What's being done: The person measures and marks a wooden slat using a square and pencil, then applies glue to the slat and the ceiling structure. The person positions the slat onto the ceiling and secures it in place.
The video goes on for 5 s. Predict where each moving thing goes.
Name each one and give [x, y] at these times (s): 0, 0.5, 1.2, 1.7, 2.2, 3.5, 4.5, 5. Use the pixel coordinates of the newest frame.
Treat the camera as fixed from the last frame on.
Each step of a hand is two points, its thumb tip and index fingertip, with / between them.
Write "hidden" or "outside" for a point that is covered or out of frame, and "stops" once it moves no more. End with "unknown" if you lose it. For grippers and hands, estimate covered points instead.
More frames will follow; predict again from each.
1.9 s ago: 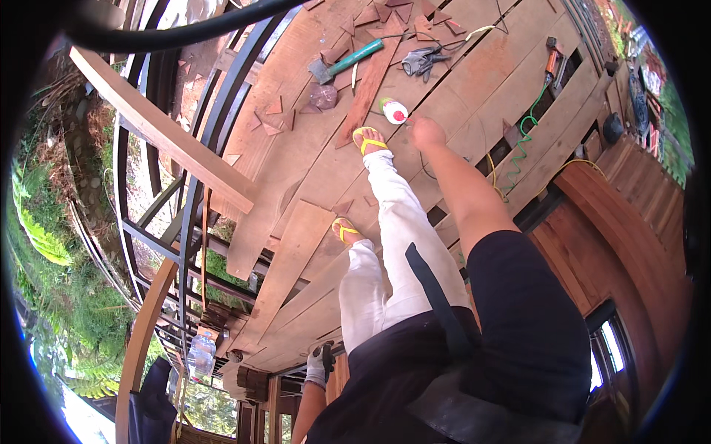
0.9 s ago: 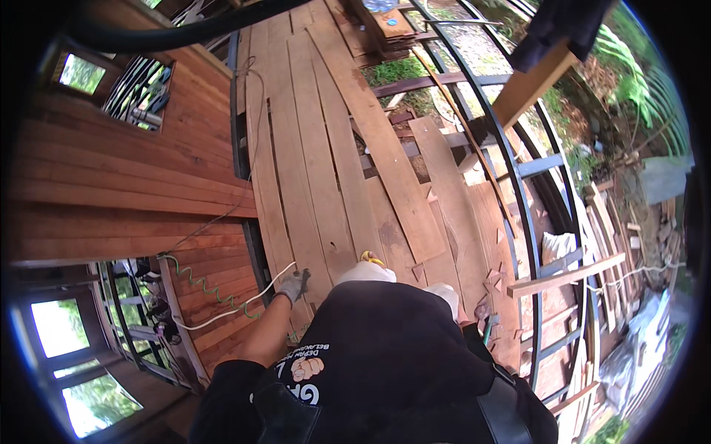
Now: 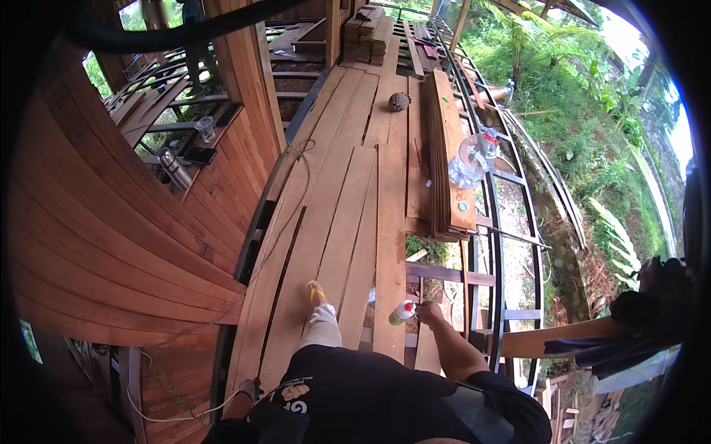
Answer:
green and white glue bottle with red nozzle: [402, 312] [403, 211] [398, 118] [366, 89] hidden [319, 45] [306, 14] [301, 3]
left hand: [266, 373]/[268, 380] [295, 170]/[293, 177] [281, 173]/[281, 183] [291, 81]/[292, 85] [276, 91]/[275, 95] [266, 40]/[266, 43] [261, 34]/[261, 36] [292, 7]/[294, 5]
right hand: [424, 309]/[425, 311] [421, 273]/[424, 281] [401, 124]/[403, 127] [374, 85]/[375, 86] [341, 65]/[344, 67] [321, 43]/[323, 44] [306, 38]/[307, 39] [300, 4]/[298, 4]

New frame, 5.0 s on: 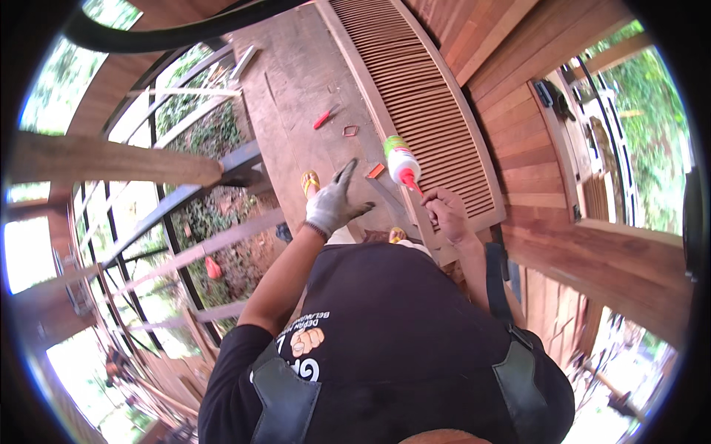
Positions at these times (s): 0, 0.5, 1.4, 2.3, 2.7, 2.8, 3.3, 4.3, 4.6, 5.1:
green and white glue bottle with red nozzle: [401, 161] [358, 151] [438, 163] [428, 149] [430, 151] [430, 149] [424, 139] [423, 143] stops
left hand: [370, 208]/[350, 166] [370, 136]/[373, 138] [398, 163]/[396, 171] [407, 156]/[407, 165] [396, 140]/[403, 154] [397, 141]/[403, 154] [399, 146]/[398, 155] [417, 143]/[431, 137] stops
right hand: [430, 205]/[424, 208] [382, 144]/[397, 131] [440, 161]/[451, 166] [430, 145]/[442, 149] [432, 146]/[442, 149] [431, 144]/[442, 148] [421, 134]/[432, 135] [415, 144]/[430, 143] stops

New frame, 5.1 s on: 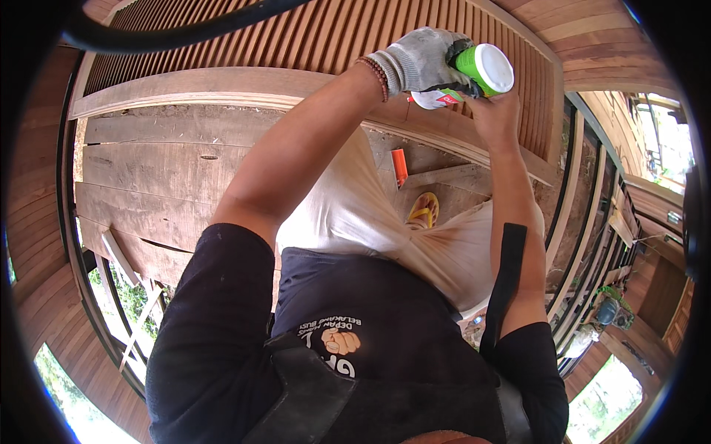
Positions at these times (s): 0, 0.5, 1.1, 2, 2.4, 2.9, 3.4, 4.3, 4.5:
green and white glue bottle with red nozzle: [463, 78] [465, 81] [465, 90] [464, 100] [471, 102] [403, 116] [335, 129] stops
left hand: [468, 89]/[467, 54] [470, 92]/[470, 59] [469, 99]/[471, 68] [474, 117]/[473, 84] [477, 115]/[482, 79] [367, 69]/[402, 82] [310, 100]/[338, 92] stops
right hand: [455, 88]/[466, 65] [460, 93]/[470, 69] [459, 100]/[473, 76] [459, 111]/[474, 87] [467, 109]/[484, 86] [402, 139]/[403, 111] [407, 137]/[415, 102] [406, 124]/[411, 101] [409, 129]/[409, 105]

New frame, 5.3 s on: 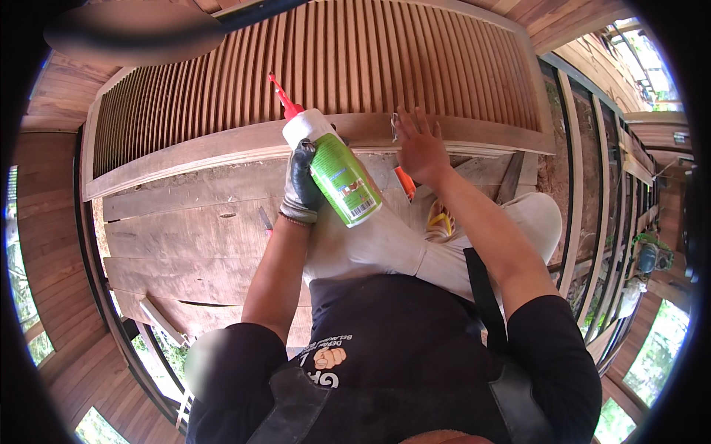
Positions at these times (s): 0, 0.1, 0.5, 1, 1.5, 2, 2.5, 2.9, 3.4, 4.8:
green and white glue bottle with red nozzle: [333, 166] [333, 166] [342, 160] [333, 115] [332, 116] [333, 117] stops
left hand: [303, 144]/[330, 129] [303, 145]/[330, 128] [324, 136]/[335, 126] [321, 92]/[313, 92] [324, 94]/[314, 89] [320, 93]/[315, 98] [326, 95]/[316, 91] stops
right hand: [406, 147]/[398, 122] [407, 147]/[399, 123] [409, 152]/[398, 127] [397, 160]/[396, 149] [383, 155]/[384, 136] [386, 161]/[393, 137] [407, 155]/[403, 124] [407, 164]/[396, 129] [409, 158]/[398, 120] [382, 177]/[394, 144]

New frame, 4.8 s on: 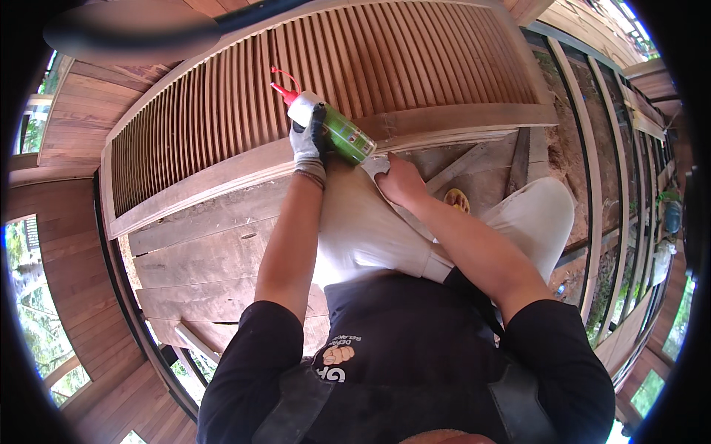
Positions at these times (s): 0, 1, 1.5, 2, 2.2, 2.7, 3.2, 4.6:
green and white glue bottle with red nozzle: [332, 129] [330, 128] [354, 100] [416, 1] outside outside stops
left hand: [319, 109]/[310, 107] [309, 108]/[306, 107] [328, 70]/[348, 72] [359, 106]/[341, 99] [357, 111]/[339, 103] [353, 119]/[336, 103] stops
right hand: [385, 178]/[391, 144] [403, 146]/[394, 117] [374, 131]/[374, 79] outside outside outside stops

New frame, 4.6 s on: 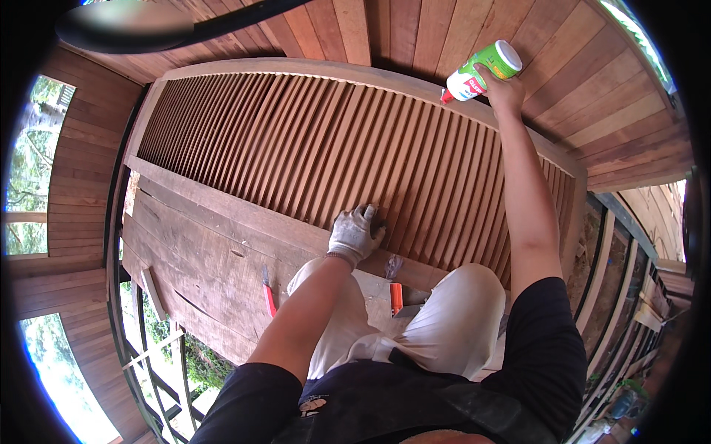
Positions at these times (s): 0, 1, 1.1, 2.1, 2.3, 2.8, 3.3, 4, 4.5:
green and white glue bottle with red nozzle: [482, 71] [487, 72] [488, 71] [493, 135] [446, 161] [335, 201] [350, 217] stops
left hand: [378, 229]/[372, 204] [383, 233]/[372, 209] [383, 232]/[372, 209] [383, 228]/[369, 202] [387, 225]/[371, 199] [303, 208]/[304, 191] [323, 210]/[319, 195] stops
right hand: [476, 66]/[484, 70] [481, 64]/[490, 68] [482, 64]/[491, 68] [513, 133]/[504, 131] [465, 157]/[456, 151] [433, 171]/[438, 160] [443, 101]/[441, 81] [444, 99]/[442, 82] [448, 115]/[445, 91]

